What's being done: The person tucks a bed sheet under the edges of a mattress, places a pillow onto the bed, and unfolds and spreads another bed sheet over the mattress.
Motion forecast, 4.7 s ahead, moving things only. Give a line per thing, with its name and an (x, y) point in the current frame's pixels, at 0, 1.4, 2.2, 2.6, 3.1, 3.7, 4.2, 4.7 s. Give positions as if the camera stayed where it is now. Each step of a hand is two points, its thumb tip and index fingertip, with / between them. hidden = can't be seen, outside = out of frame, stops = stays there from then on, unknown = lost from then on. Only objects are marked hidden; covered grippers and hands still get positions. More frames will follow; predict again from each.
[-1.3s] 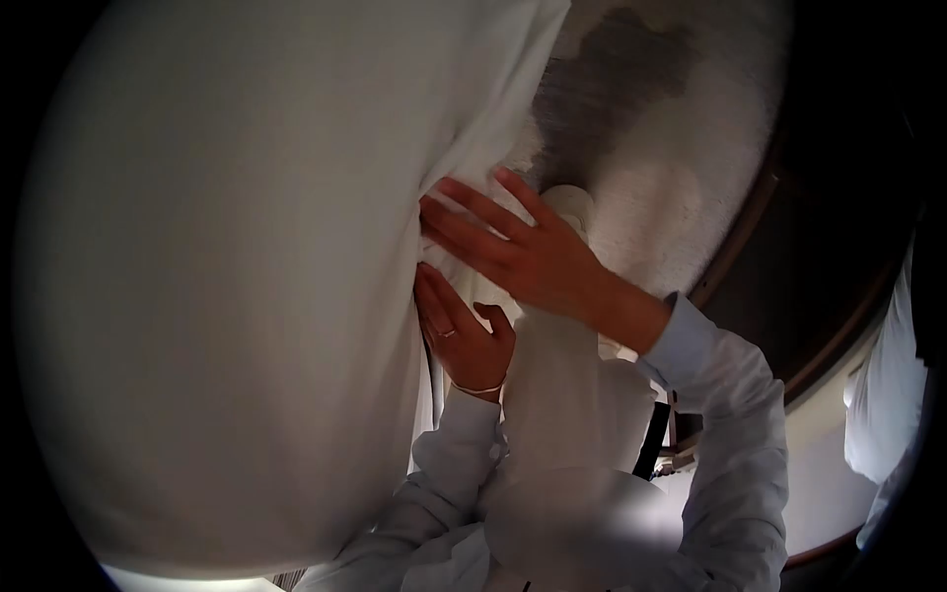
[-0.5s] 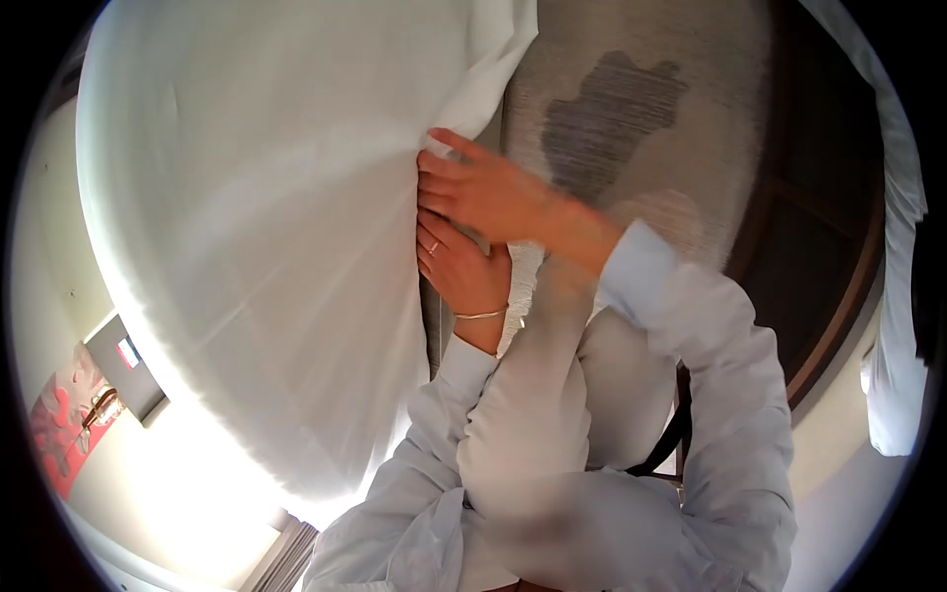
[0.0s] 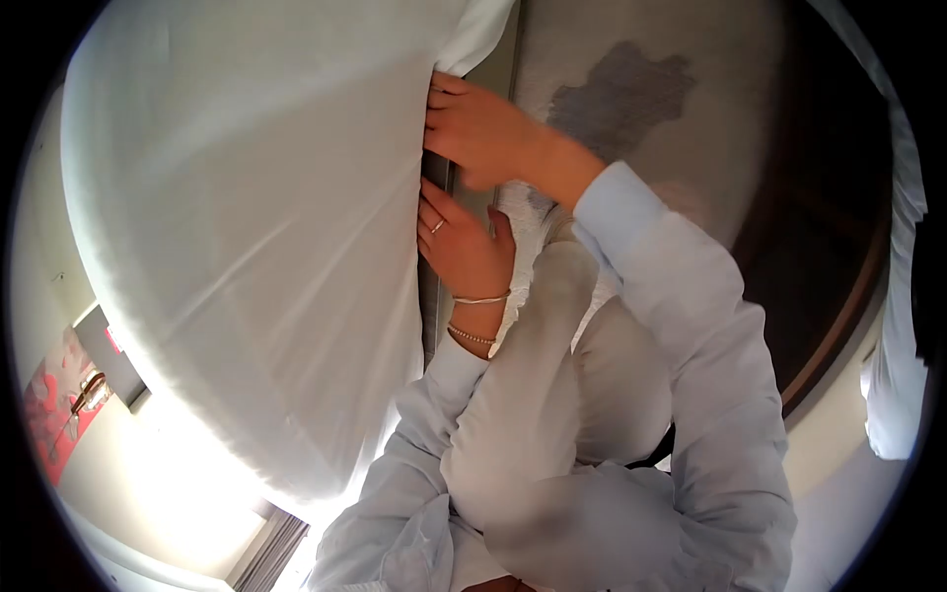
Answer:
white bottom bed sheet: (259, 222) (275, 191) (284, 160) (270, 140) (260, 112) (272, 100) (272, 100) (314, 151)
left hand: (492, 208)/(419, 180) (507, 238)/(460, 193) (498, 248)/(503, 212) (506, 244)/(515, 215) (509, 269)/(521, 233) unknown
right hand: (451, 137)/(408, 133) (553, 29)/(495, 1) (584, 30)/outside outside (674, 152)/(626, 111) unknown

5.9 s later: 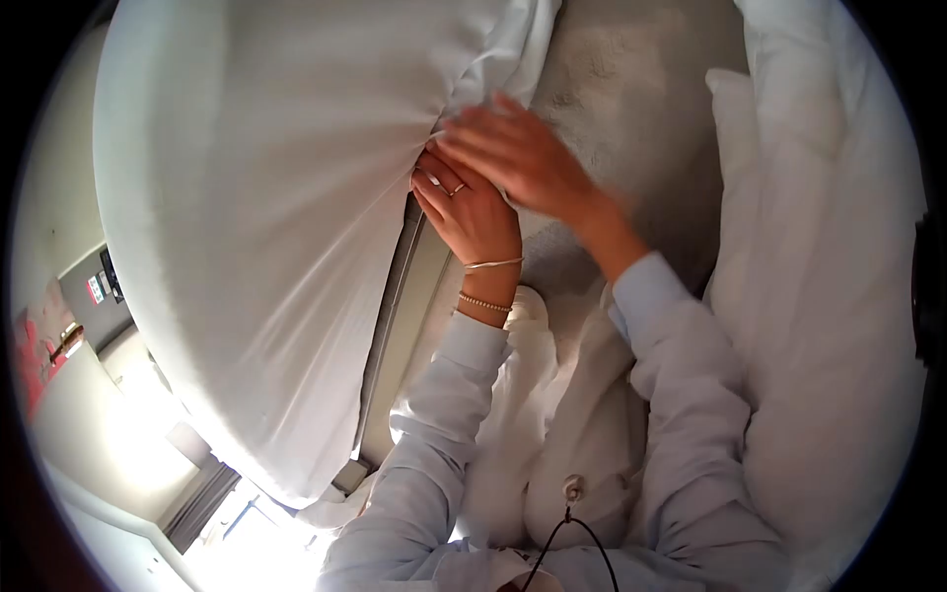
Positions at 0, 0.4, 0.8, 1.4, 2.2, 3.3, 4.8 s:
white bottom bed sheet: (259, 207) (243, 218) (250, 219) (242, 209) (247, 194) (261, 130) (179, 268)
left hand: (471, 183)/(435, 144) (449, 239)/(421, 189) (481, 180)/(423, 153) (469, 195)/(423, 151) (471, 189)/(414, 156) (483, 199)/(423, 152) unknown
right hand: (482, 172)/(443, 152) (462, 206)/(431, 182) (425, 158)/(409, 136) (455, 129)/(435, 116) (510, 23)/outside outside (762, 562)/(806, 572)

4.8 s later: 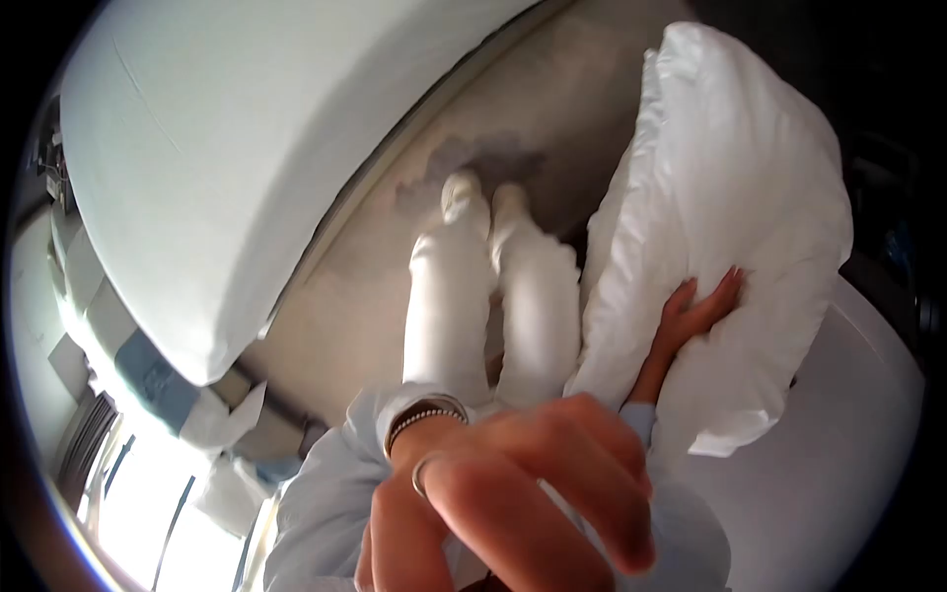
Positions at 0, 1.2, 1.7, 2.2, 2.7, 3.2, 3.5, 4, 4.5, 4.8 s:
white pillow: (225, 500) (225, 500) (225, 500) (225, 500) (225, 500) (227, 506) (211, 518) (173, 537) (116, 465) (100, 427)
left hand: outside outside (254, 591)/(252, 589) (233, 538)/(237, 537) (255, 506)/(265, 510) (242, 516)/(247, 513) (225, 527)/(229, 525) (184, 541)/(188, 547) (138, 516)/(140, 523) (96, 474)/(96, 477)
right hand: (699, 278)/(733, 269) (106, 522)/(98, 498) (200, 549)/(202, 542) (190, 526)/(190, 521) (200, 493)/(202, 488) (208, 491)/(208, 487) (203, 501)/(204, 498) (184, 501)/(183, 496) (92, 460)/(73, 449) (69, 427)/(60, 412)

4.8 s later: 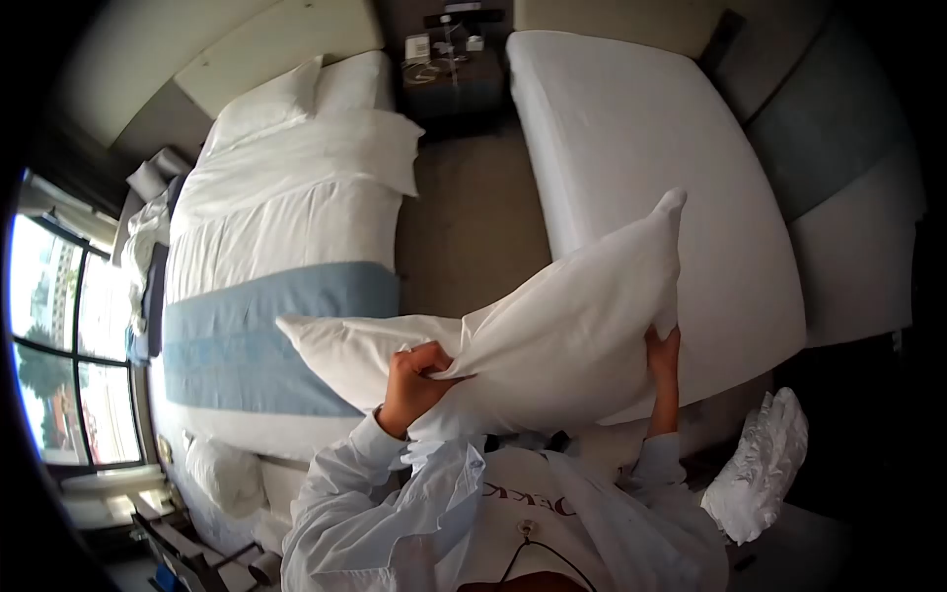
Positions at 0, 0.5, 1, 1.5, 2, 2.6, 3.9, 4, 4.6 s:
white pillow: (540, 348) (562, 134) (603, 70) (638, 33) (613, 62) (611, 48) stops
left hand: (465, 373)/(441, 371) (506, 90)/(500, 85) (550, 12)/(550, 6) outside (560, 41)/(557, 54) (573, 15)/(565, 19) (578, 106)/(578, 116) (573, 119)/(572, 130) (541, 352)/(533, 354)
right hand: (648, 325)/(659, 305) (651, 135)/(671, 131) (663, 74)/(684, 77) (678, 5)/(689, 8) (594, 70)/(598, 88) (604, 52)/(600, 56) (443, 141)/(437, 141) (431, 149)/(427, 150) (381, 304)/(383, 313)

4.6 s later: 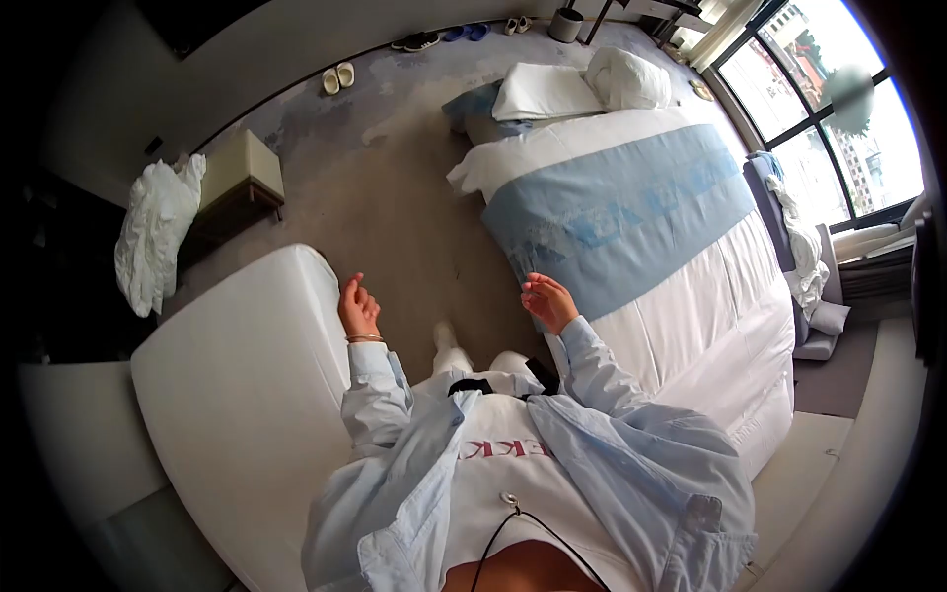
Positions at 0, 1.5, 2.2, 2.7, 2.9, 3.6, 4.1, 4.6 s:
white flat bed sheet: (545, 92) (470, 44) (215, 173) (196, 383) (245, 416) (295, 449) (304, 450) (314, 434)
left hand: (353, 280)/(361, 276) (439, 9)/(433, 37) (192, 155)/(194, 155) (200, 494)/(202, 511) (349, 519)/(349, 531) (366, 472)/(368, 484) (347, 459)/(353, 476) (336, 433)/(330, 433)
right hand: (536, 283)/(531, 276) (449, 45)/(447, 43) (244, 119)/(231, 125) (220, 303)/(221, 318) (279, 288)/(288, 298) (315, 420)/(320, 409) (313, 468)/(312, 464) (289, 430)/(295, 417)

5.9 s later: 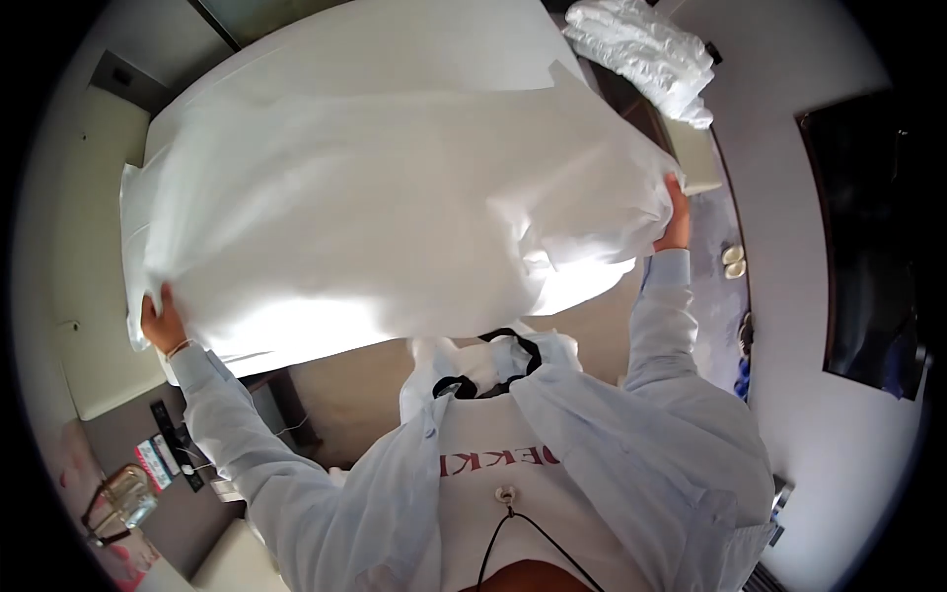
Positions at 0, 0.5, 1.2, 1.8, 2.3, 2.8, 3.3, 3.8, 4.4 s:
white flat bed sheet: (400, 215) (343, 261) (337, 260) (352, 267) (323, 282) (325, 274) (356, 310) (262, 285) (471, 287)
left hand: (163, 282)/(160, 295) (334, 272)/(348, 274) (300, 264)/(308, 257) (286, 296)/(282, 274) (184, 306)/(187, 298) (160, 301)/(163, 297) (258, 403)/(270, 396) (120, 459)/(117, 440) (472, 429)/(475, 410)
right hand: (669, 175)/(660, 165) (363, 296)/(374, 276) (360, 274)/(372, 283) (498, 229)/(509, 225) (488, 201)/(498, 199) (551, 193)/(563, 193) (541, 312)/(537, 318) (348, 60)/(319, 43) (636, 203)/(642, 198)

